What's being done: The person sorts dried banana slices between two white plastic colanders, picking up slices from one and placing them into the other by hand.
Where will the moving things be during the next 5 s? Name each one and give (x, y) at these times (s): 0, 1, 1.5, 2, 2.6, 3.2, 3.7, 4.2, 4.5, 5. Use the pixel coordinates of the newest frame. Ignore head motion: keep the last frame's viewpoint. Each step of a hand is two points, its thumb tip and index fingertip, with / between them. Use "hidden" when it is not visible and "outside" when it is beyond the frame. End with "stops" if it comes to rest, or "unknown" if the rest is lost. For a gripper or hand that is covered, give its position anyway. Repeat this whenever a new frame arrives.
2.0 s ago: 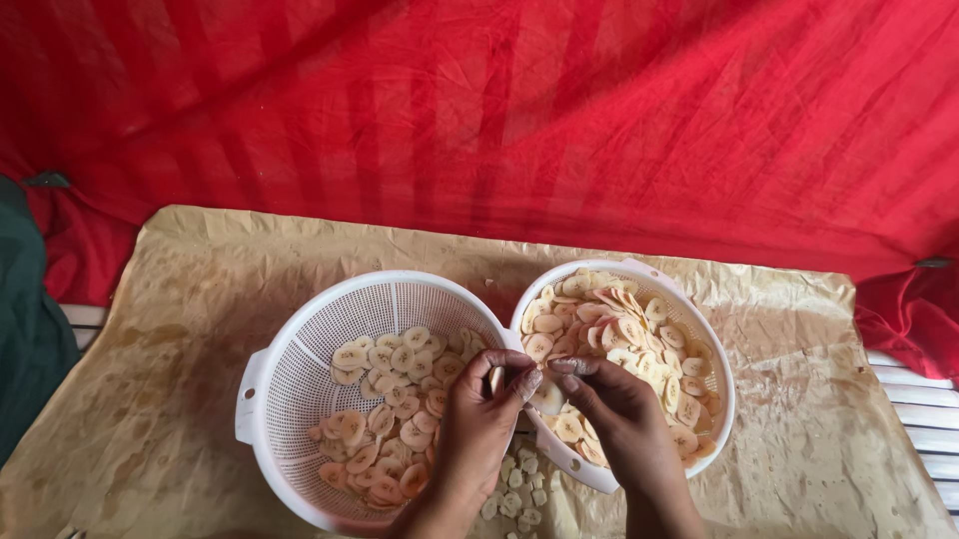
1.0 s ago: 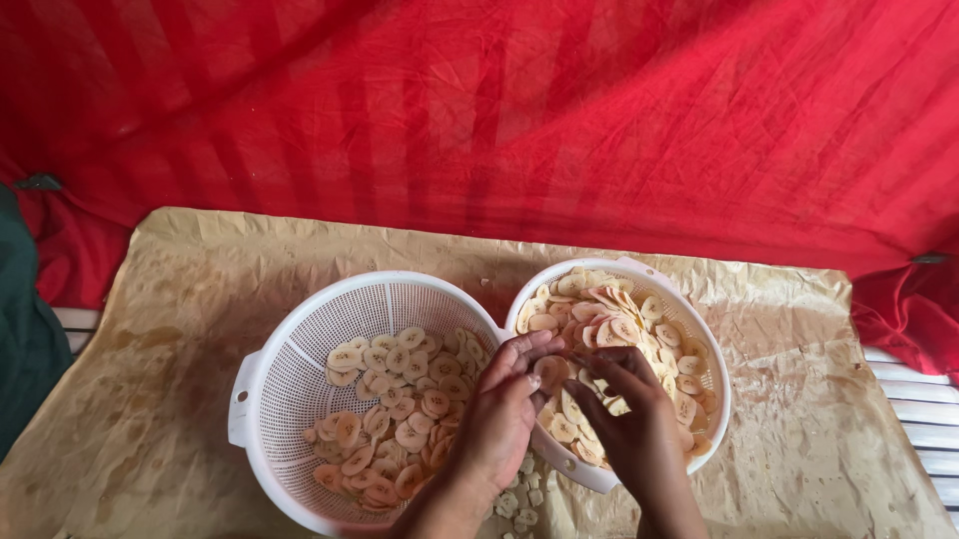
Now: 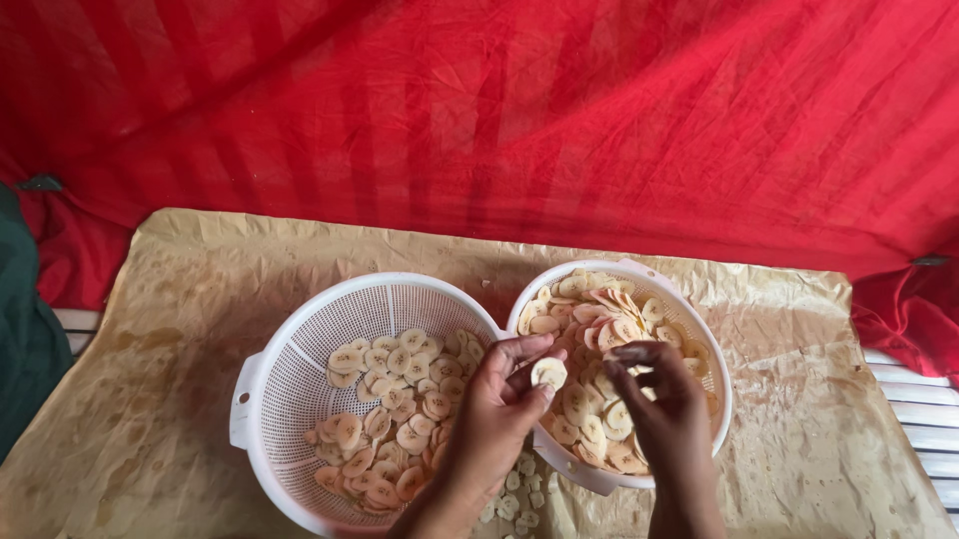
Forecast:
small stack of banana slices: (548, 374) (624, 366) (661, 346) hidden hidden hidden hidden hidden hidden hidden
few banana slices: hidden hidden hidden (386, 339) (471, 384) (568, 341) (564, 328) (571, 337) (589, 344) (648, 337)
left hand: (547, 392)/(545, 346) (486, 370)/(501, 329) (356, 351)/(355, 339) (386, 354)/(380, 336) (470, 365)/(479, 359) (561, 347)/(561, 336) (577, 336)/(573, 301) (573, 327)/(587, 314) (582, 332)/(586, 323) (590, 375)/(593, 374)
right hand: (609, 369)/(613, 360) (637, 364)/(637, 351) (674, 361)/(672, 334) (596, 359)/(591, 345) (599, 336)/(585, 326) (641, 333)/(635, 322) (635, 336)/(634, 328) (628, 331)/(630, 321) (612, 342)/(605, 336) (694, 327)/(671, 330)

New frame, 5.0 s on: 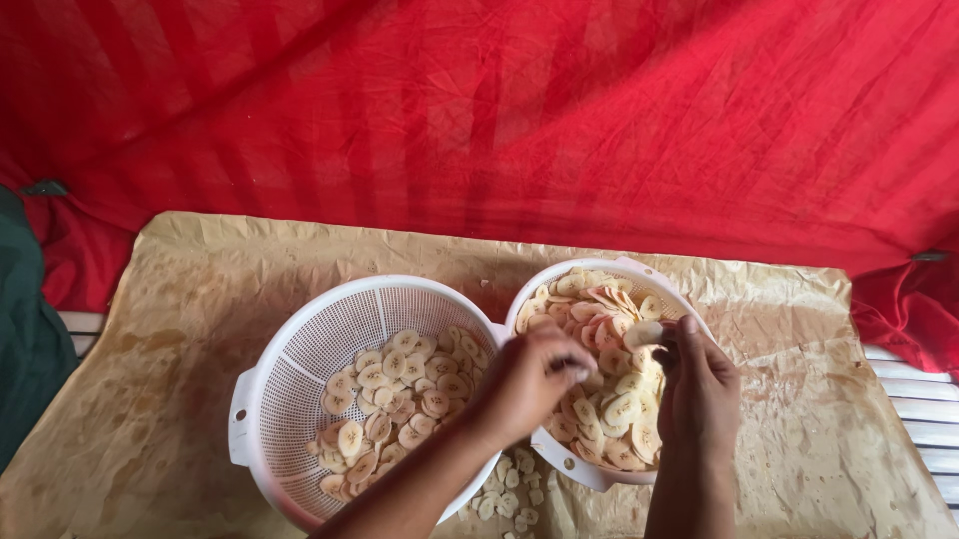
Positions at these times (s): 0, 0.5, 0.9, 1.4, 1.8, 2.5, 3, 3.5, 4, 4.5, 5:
handful of banana slices: hidden hidden hidden (405, 356) (441, 360) (458, 362) (480, 377) (483, 397) (488, 402) (488, 420) (498, 412)
left hand: (586, 374)/(590, 373) (411, 378)/(425, 330) (398, 387)/(424, 355) (415, 361)/(409, 339) (436, 358)/(437, 340) (460, 364)/(453, 343) (463, 362)/(464, 346) (469, 362)/(501, 365) (476, 367)/(520, 363) (484, 374)/(519, 382) (513, 381)/(518, 374)
right hand: (690, 325)/(667, 328) (657, 334)/(658, 321) (623, 336)/(621, 327) (587, 346)/(584, 337) (471, 382)/(471, 364) (588, 333)/(585, 324) (569, 349)/(562, 331) (518, 371)/(517, 344) (610, 330)/(609, 318) (539, 385)/(534, 374) (567, 358)/(561, 351)

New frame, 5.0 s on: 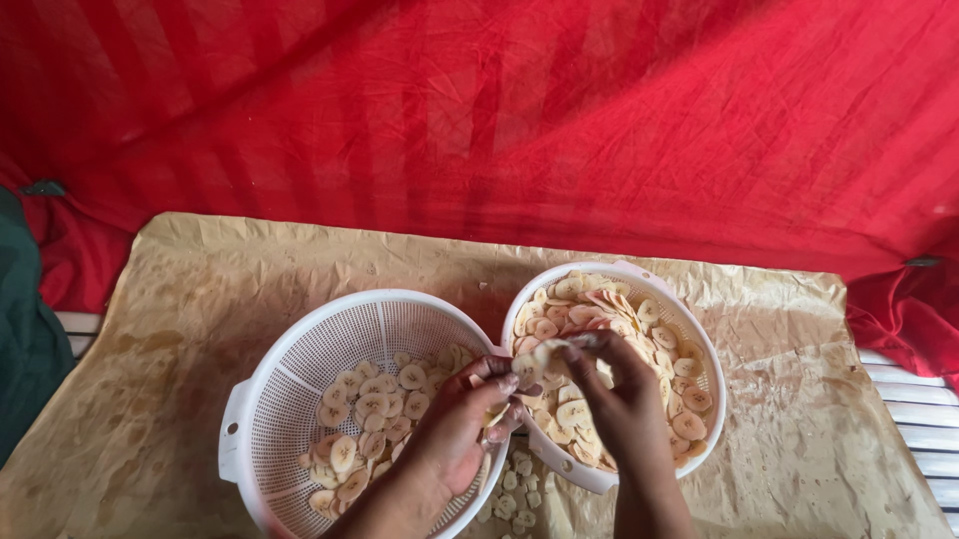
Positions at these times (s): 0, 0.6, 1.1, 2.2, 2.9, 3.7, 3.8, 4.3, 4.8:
handful of banana slices: (496, 412) (502, 413) (451, 395) (452, 385) (509, 347) (513, 343) (513, 344) (526, 344) (538, 333)
left hand: (510, 382)/(516, 374) (518, 378)/(529, 375) (443, 352)/(480, 346) (439, 342)/(477, 341) (500, 294)/(533, 308) (511, 319)/(533, 294) (516, 319)/(538, 290) (527, 328)/(548, 298) (535, 311)/(558, 278)
right hand: (565, 359)/(560, 351) (532, 385)/(532, 373) (570, 405)/(564, 387) (512, 490)/(490, 480) (524, 334)/(517, 308) (603, 329)/(603, 304) (560, 361)/(556, 333) (598, 330)/(594, 312) (574, 356)/(579, 335)

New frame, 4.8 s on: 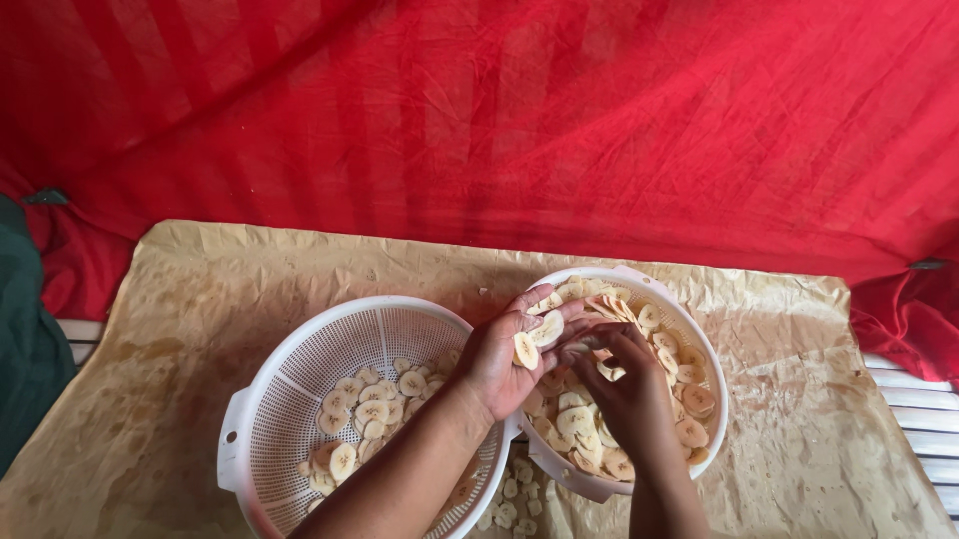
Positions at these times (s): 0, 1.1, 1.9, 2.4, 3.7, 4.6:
handful of banana slices: (536, 338) (523, 343) (542, 346) (564, 340) hidden hidden
handful of banana slices: hidden hidden hidden hidden (452, 359) (416, 397)
left hand: (533, 316)/(555, 284) (525, 300)/(541, 282) (542, 278)/(579, 292) (525, 282)/(550, 297) (446, 343)/(460, 333) (423, 347)/(461, 354)
right hand: (572, 360)/(576, 339) (575, 359)/(584, 332) (547, 363)/(552, 330) (555, 354)/(558, 340) (488, 373)/(480, 359) (465, 388)/(463, 363)

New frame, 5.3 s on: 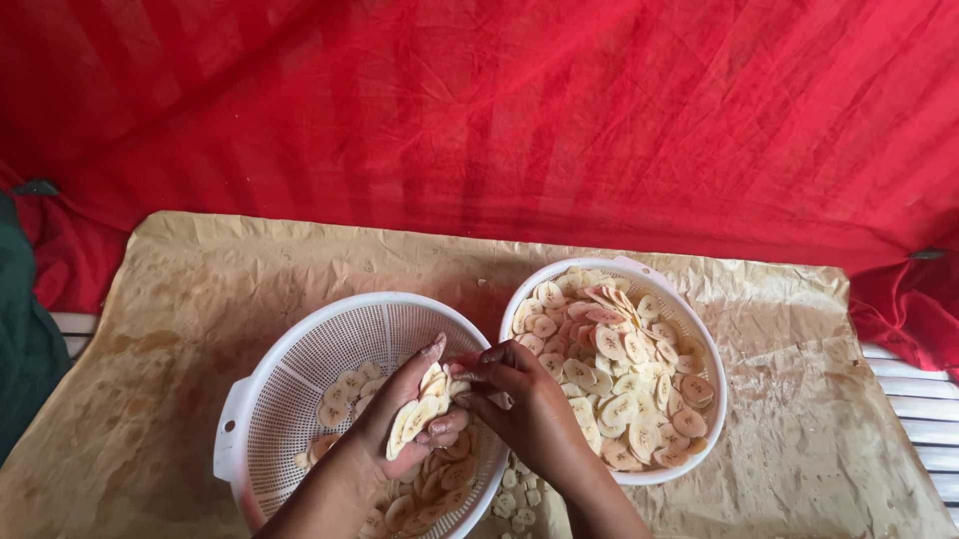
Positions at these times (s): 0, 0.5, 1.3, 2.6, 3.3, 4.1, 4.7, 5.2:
handful of banana slices: (421, 407) (428, 408) (441, 419) (465, 425) (525, 399) (500, 366) (511, 364) (532, 335)
left hand: (436, 345)/(475, 369) (453, 370)/(488, 372) (462, 378)/(505, 389) (496, 365)/(534, 383) (560, 344)/(561, 349) (510, 310)/(518, 312) (503, 302)/(506, 306) (537, 344)/(536, 339)
right hand: (464, 401)/(461, 373) (531, 439)/(520, 427) (569, 417)/(561, 408) (566, 380)/(564, 368) (618, 354)/(624, 341) (686, 327)/(673, 329) (513, 379)/(515, 384) (567, 356)/(560, 348)

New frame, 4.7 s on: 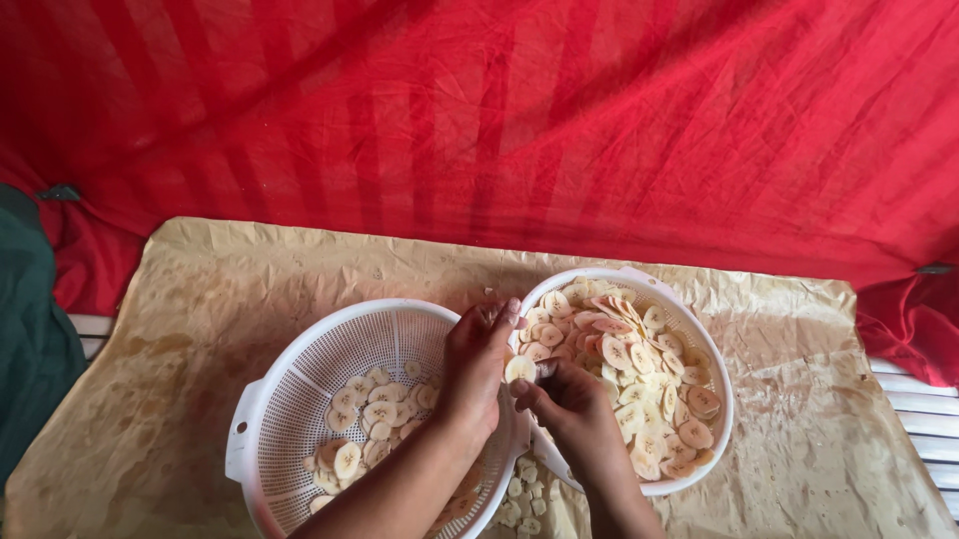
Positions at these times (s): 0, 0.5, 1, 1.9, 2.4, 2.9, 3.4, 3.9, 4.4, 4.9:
handful of banana slices: (518, 370) (540, 340) (539, 353) (533, 328) (547, 325) (514, 340) (506, 346) (522, 353) (514, 342) (523, 342)
left hand: (511, 308)/(513, 312) (545, 349)/(543, 344) (550, 354)/(559, 346) (551, 334)/(552, 330) (544, 318)/(554, 321) (510, 302)/(528, 300) (509, 305)/(548, 309) (526, 311)/(553, 307) (510, 304)/(543, 301) (508, 307)/(546, 303)
right hand: (519, 385)/(521, 389) (574, 362)/(566, 354) (573, 358)/(575, 334) (593, 330)/(593, 312) (583, 337)/(583, 312) (609, 326)/(615, 314) (594, 329)/(593, 315) (522, 373)/(525, 343) (607, 335)/(606, 315) (581, 351)/(576, 331)

